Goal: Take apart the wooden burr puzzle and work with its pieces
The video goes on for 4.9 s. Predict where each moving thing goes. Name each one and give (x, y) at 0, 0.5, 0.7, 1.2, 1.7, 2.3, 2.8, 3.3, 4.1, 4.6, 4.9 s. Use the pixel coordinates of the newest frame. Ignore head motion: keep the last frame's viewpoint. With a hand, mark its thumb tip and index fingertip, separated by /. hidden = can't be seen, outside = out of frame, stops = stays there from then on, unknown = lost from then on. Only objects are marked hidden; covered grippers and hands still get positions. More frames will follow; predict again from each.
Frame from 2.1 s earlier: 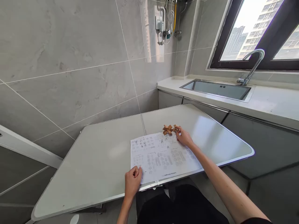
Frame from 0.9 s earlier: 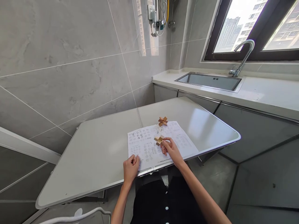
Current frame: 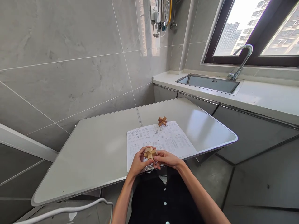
left hand: (154, 160)/(152, 148) (158, 160)/(154, 146) (158, 157)/(152, 144) (158, 158)/(153, 145) (155, 153)/(154, 145) (151, 150)/(153, 147) (146, 147)/(149, 150) (147, 148)/(150, 151) (152, 151)/(153, 151) (155, 154)/(152, 147) (155, 153)/(152, 148)
right hand: (154, 159)/(150, 160) (155, 157)/(151, 156) (156, 156)/(152, 153) (157, 157)/(154, 149) (154, 157)/(151, 147) (154, 158)/(153, 146) (155, 153)/(159, 142) (151, 155)/(155, 146) (155, 150)/(154, 149) (157, 150)/(157, 150) (157, 151)/(156, 151)

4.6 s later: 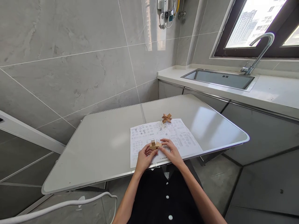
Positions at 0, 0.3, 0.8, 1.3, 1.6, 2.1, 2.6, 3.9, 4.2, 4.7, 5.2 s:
light wooden burr puzzle: (155, 146) (154, 147) (155, 147) (156, 147) (157, 148) (156, 149) (157, 147) (143, 133) (132, 130) (132, 127) (134, 128)
left hand: (158, 150)/(156, 144) (158, 150)/(156, 145) (157, 151)/(156, 145) (153, 146)/(151, 144) (153, 146)/(151, 143) (154, 147)/(153, 144) (158, 149)/(153, 143) (150, 136)/(144, 130) (138, 129)/(131, 127) (139, 127)/(131, 126) (141, 130)/(132, 127)
right hand: (160, 147)/(160, 147) (160, 148)/(159, 148) (159, 150)/(158, 149) (165, 142)/(163, 144) (163, 142)/(163, 145) (160, 142)/(162, 145) (160, 141)/(161, 142) (165, 141)/(164, 141) (164, 143)/(163, 142) (163, 143)/(161, 144) (162, 144)/(160, 145)

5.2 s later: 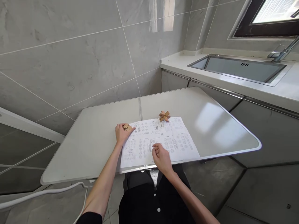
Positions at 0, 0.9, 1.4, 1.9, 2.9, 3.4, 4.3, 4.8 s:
brown wooden cross puzzle: (164, 116) (164, 116) (162, 117) (155, 139) (154, 147) (155, 147) (157, 147) (152, 144)
flat notched wooden piece: hidden hidden hidden hidden hidden hidden (159, 144) (161, 138)
left hand: (135, 128)/(126, 125) (132, 132)/(119, 123) (141, 139)/(138, 134) (155, 153)/(147, 135) (158, 159)/(153, 139) (159, 163)/(154, 141) (159, 161)/(154, 141) (154, 152)/(150, 139)
right hand: (154, 149)/(152, 148) (160, 130)/(160, 132) (160, 116)/(162, 120) (157, 138)/(159, 144) (157, 145)/(157, 146) (158, 144)/(158, 145) (165, 142)/(164, 142) (164, 139)/(166, 140)

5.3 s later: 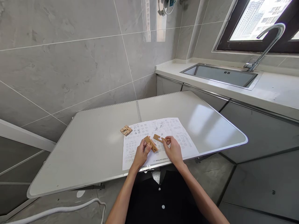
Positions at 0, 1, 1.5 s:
left hand: (150, 144)/(150, 137) (153, 146)/(151, 138) (159, 152)/(153, 138)
right hand: (164, 140)/(165, 140) (162, 144)/(162, 135) (157, 152)/(154, 145)

